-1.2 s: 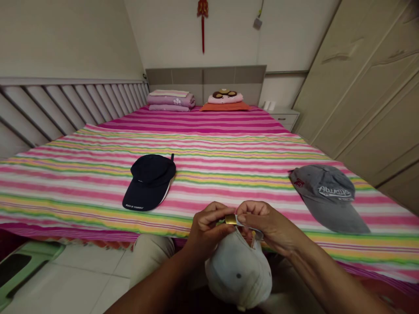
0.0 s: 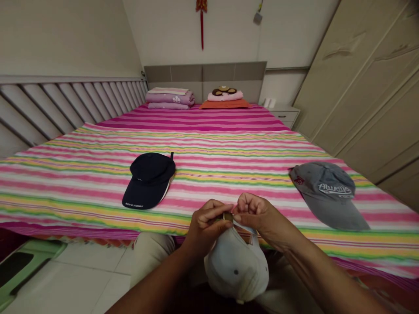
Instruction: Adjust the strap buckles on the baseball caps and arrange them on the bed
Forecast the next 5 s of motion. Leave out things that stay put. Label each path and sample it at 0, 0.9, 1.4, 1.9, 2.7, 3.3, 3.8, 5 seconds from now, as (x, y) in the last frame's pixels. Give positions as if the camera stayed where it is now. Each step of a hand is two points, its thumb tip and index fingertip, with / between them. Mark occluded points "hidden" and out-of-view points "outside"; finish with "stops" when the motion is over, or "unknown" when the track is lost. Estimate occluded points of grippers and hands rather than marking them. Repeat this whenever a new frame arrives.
white baseball cap with polo logo: (236, 265) (230, 259) (229, 259) (238, 271) (241, 274) (241, 279) (241, 279) (246, 246)
left hand: (232, 225)/(234, 206) (220, 209)/(217, 201) (216, 208)/(214, 198) (217, 224)/(218, 218) (228, 230)/(226, 228) (232, 234)/(228, 237) (226, 228)/(230, 232) (207, 182)/(216, 187)
right hand: (235, 217)/(245, 211) (238, 210)/(238, 224) (248, 235)/(243, 226) (256, 233)/(249, 229) (238, 222)/(243, 229) (233, 226)/(238, 232) (235, 228)/(239, 233) (264, 193)/(256, 193)

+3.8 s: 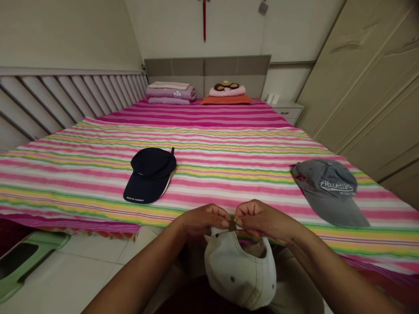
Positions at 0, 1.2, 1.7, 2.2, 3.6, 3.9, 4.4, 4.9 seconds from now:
white baseball cap with polo logo: (240, 271) (246, 240) (229, 228) (228, 215) (245, 222) (245, 206) (274, 186) (279, 180)
left hand: (227, 222)/(231, 227) (208, 176)/(217, 181) unknown
right hand: (235, 223)/(239, 227) (266, 189)/(258, 188) (283, 185)/(256, 192) (273, 187)/(251, 190) (278, 188)/(258, 183) (282, 212)/(263, 209) (300, 208)/(293, 195) (298, 200)/(300, 201)

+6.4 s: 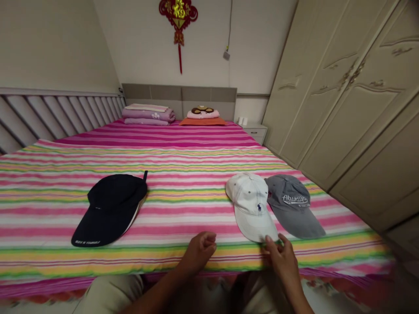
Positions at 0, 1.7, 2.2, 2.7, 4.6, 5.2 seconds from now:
dark navy baseball cap: (111, 207) (111, 207) (110, 202) (176, 207) (178, 259) (186, 262)
left hand: (215, 246)/(216, 237) (97, 245)/(94, 251) (90, 228)/(86, 231) (147, 265)/(151, 242) (149, 215)/(160, 210) (151, 228)/(159, 229)

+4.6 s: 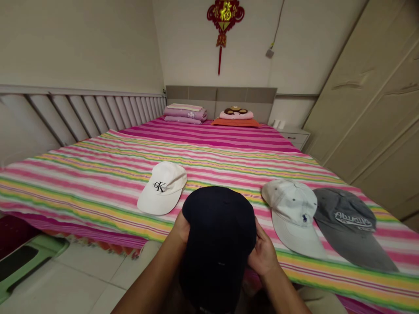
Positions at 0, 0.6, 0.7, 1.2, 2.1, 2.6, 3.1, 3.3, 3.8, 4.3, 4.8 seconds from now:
dark navy baseball cap: (217, 244) (227, 249) (228, 251) (229, 258) (230, 275) (222, 283) (223, 284) (223, 284) (225, 286) stops
left hand: (195, 199)/(204, 197) (199, 211)/(206, 213) (196, 212)/(207, 215) (200, 226)/(207, 218) (207, 228)/(210, 227) (214, 229)/(214, 230) (218, 233)/(220, 231) (218, 235)/(221, 234) (220, 239)/(223, 236) stops
right hand: (248, 217)/(243, 215) (263, 226)/(255, 222) (261, 230)/(257, 223) (264, 241)/(259, 228) (275, 244)/(268, 246) (255, 225)/(248, 226) (233, 228)/(239, 236) (233, 228)/(239, 235) (231, 233)/(237, 241) (232, 234)/(238, 242) (229, 236)/(233, 243)

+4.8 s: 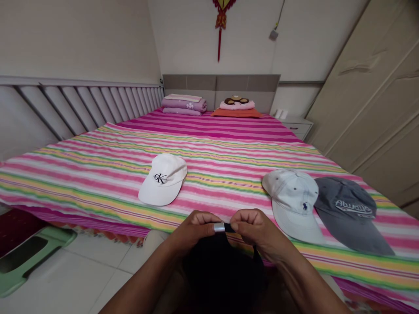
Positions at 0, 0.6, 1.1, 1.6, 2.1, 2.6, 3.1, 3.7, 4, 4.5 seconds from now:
left hand: (221, 228)/(225, 226) (219, 225)/(218, 222) (219, 234)/(218, 224) (220, 232)/(220, 224) (218, 230)/(219, 224) (217, 228)/(218, 220) (217, 229)/(217, 221) (217, 230)/(218, 225) (213, 228)/(213, 222) (219, 233)/(219, 226)
right hand: (230, 224)/(233, 231) (229, 222)/(234, 229) (229, 223)/(235, 231) (227, 223)/(233, 233) (226, 224)/(230, 235) (223, 223)/(227, 232) (223, 224)/(225, 232) (221, 225)/(224, 235) (222, 228)/(226, 238) (224, 235)/(230, 228)

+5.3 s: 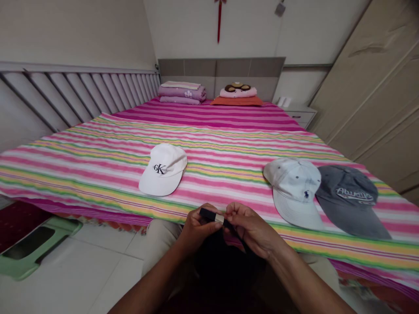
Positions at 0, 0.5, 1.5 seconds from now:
right hand: (226, 220)/(230, 214) (226, 215)/(232, 215) (224, 221)/(234, 228)

